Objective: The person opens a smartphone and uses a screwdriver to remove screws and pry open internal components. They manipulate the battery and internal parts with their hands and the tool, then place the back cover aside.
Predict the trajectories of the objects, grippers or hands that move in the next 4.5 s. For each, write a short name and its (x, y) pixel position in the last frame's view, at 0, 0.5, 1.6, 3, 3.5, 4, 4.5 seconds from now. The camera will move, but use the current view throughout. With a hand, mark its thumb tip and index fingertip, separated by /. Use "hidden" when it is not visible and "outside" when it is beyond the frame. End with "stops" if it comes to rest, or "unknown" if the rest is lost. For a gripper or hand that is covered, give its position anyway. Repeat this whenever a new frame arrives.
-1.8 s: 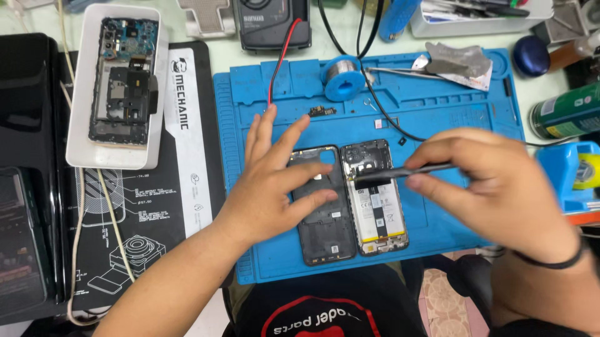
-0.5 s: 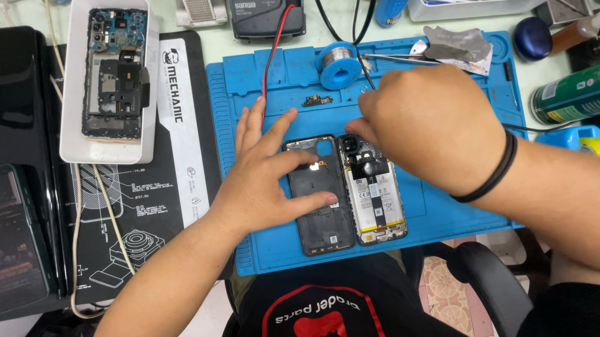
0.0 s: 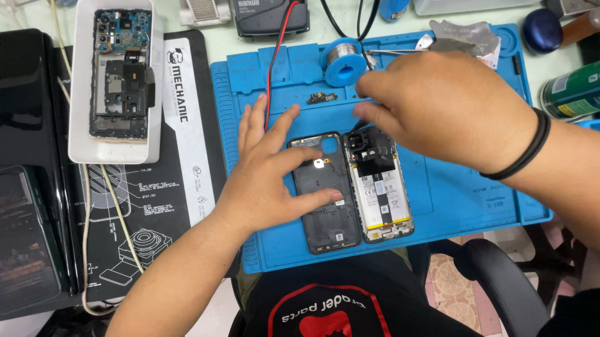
metal precision screwdriver: hidden (383, 135) (396, 115) (378, 121) (384, 119) (390, 117) (379, 146)
left hand: (335, 200)/(318, 160) (331, 183)/(322, 152) (333, 201)/(313, 167) (324, 199)/(307, 165) (325, 195)/(308, 161) (328, 193)/(312, 161) (321, 171)/(316, 159)
right hand: (368, 112)/(375, 95) (397, 148)/(392, 135) (396, 125)/(393, 113) (380, 132)/(391, 115) (383, 125)/(378, 106) (392, 129)/(387, 114) (383, 154)/(384, 139)

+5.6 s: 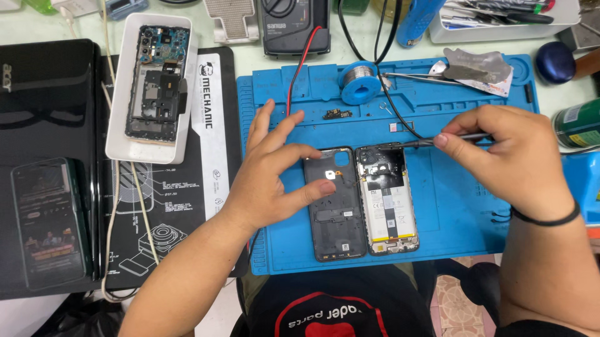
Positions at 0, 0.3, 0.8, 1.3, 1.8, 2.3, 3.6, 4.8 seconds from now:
metal precision screwdriver: (439, 140) (427, 127) hidden hidden hidden (490, 77) hidden (428, 122)
left hand: (323, 197)/(311, 165) (347, 251)/(319, 100) unknown
right hand: (442, 142)/(453, 133) (433, 127)/(444, 123) (473, 107)/(465, 99) (447, 91)/(447, 80) (469, 42)/(475, 34) (455, 67)/(469, 64) (417, 122)/(446, 115) (436, 133)/(436, 115)

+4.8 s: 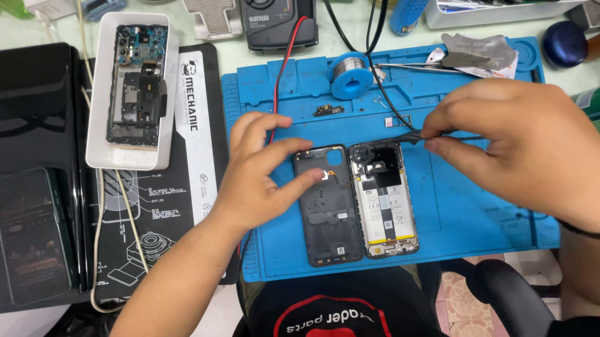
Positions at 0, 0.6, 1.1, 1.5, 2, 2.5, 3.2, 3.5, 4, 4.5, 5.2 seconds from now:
metal precision screwdriver: (424, 136) (436, 131) (434, 130) (403, 128) (414, 133) (430, 136) (454, 158) (447, 156) (435, 134) (440, 133) (423, 133)
left hand: (318, 178)/(306, 150) (325, 194)/(313, 169) (323, 191)/(309, 165) (322, 188)/(308, 163) (322, 189)/(308, 162) (324, 189)/(314, 165) (321, 189)/(315, 162) stops
right hand: (432, 147)/(431, 129) (433, 135)/(444, 124) (429, 134)/(438, 125) (404, 140)/(404, 121) (416, 139)/(416, 117) (436, 146)/(441, 131) (452, 157)/(463, 145) (445, 156)/(455, 145) (434, 135)/(444, 127) (440, 130)/(451, 124) (423, 137)/(416, 111)

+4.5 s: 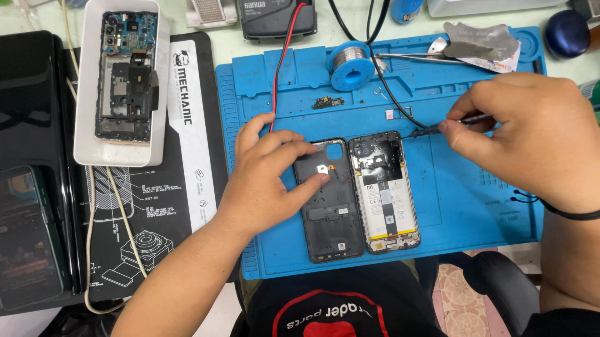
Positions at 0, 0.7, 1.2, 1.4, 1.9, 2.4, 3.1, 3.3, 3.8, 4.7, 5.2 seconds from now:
metal precision screwdriver: (446, 125) (429, 125) (437, 126) (439, 125) (432, 157) (457, 131) (436, 123) (418, 123) (428, 119) (439, 117) (407, 168)
left hand: (322, 180)/(313, 152) (323, 182)/(313, 153) (322, 181)/(313, 152) (322, 183)/(312, 154) (330, 194)/(325, 167) (336, 223)/(315, 201) (336, 209)/(323, 168) (334, 204)/(323, 165) (331, 202)/(318, 163) (333, 200)/(317, 161) (337, 197)/(335, 172)
right hand: (446, 122)/(458, 115) (429, 129)/(421, 102) (443, 146)/(414, 113) (439, 139)/(416, 111) (437, 169)/(441, 150) (459, 134)/(468, 121) (437, 116)/(461, 114) (418, 126)/(438, 117) (436, 115)/(436, 91) (437, 134)/(433, 94) (421, 182)/(426, 164)

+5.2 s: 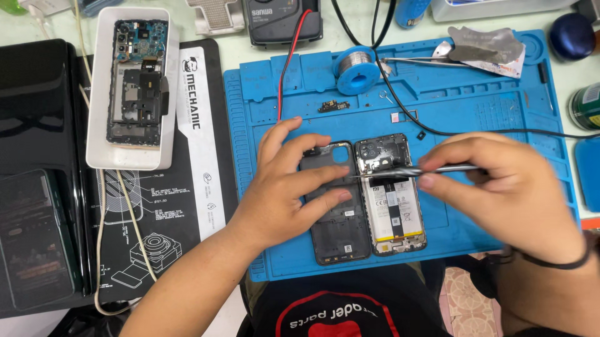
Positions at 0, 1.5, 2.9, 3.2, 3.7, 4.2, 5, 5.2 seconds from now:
metal precision screwdriver: (412, 171) (393, 166) (441, 138) (423, 130) (452, 156) (450, 179) hidden hidden
left hand: (343, 200)/(342, 175) (335, 204)/(326, 173) (342, 212)/(327, 178) (342, 212)/(328, 177) (339, 204)/(331, 173) (333, 208)/(319, 195) (336, 202)/(321, 167) (334, 203)/(321, 166)
right hand: (427, 185)/(431, 167) (412, 175)/(418, 163) (443, 136)/(457, 130) (419, 143)/(439, 119) (462, 167)/(466, 151) (460, 193)/(469, 177) (391, 172)/(365, 168) (389, 170)/(365, 170)

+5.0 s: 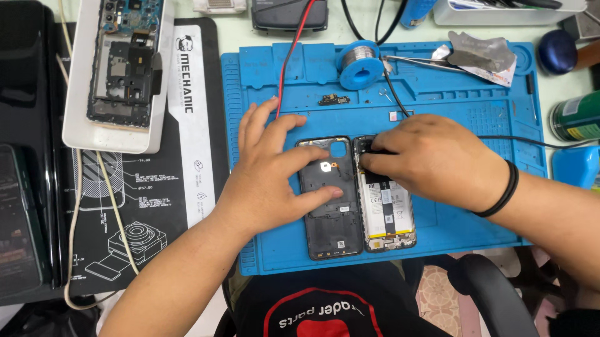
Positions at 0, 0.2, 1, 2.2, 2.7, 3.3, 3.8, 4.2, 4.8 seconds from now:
left hand: (336, 196)/(323, 159) (333, 196)/(322, 158) (332, 202)/(325, 159) (348, 219)/(346, 175) (342, 199)/(337, 164) (341, 198)/(337, 164) (349, 200)/(350, 174) (350, 202)/(353, 170) (358, 201)/(359, 166)
right hand: (391, 169)/(365, 163) (388, 166)/(364, 165) (372, 167)/(358, 159) (425, 140)/(357, 167) (378, 177)/(364, 164) (368, 170)/(361, 159) (410, 160)/(367, 160) (420, 165)/(358, 170) (436, 142)/(361, 165)

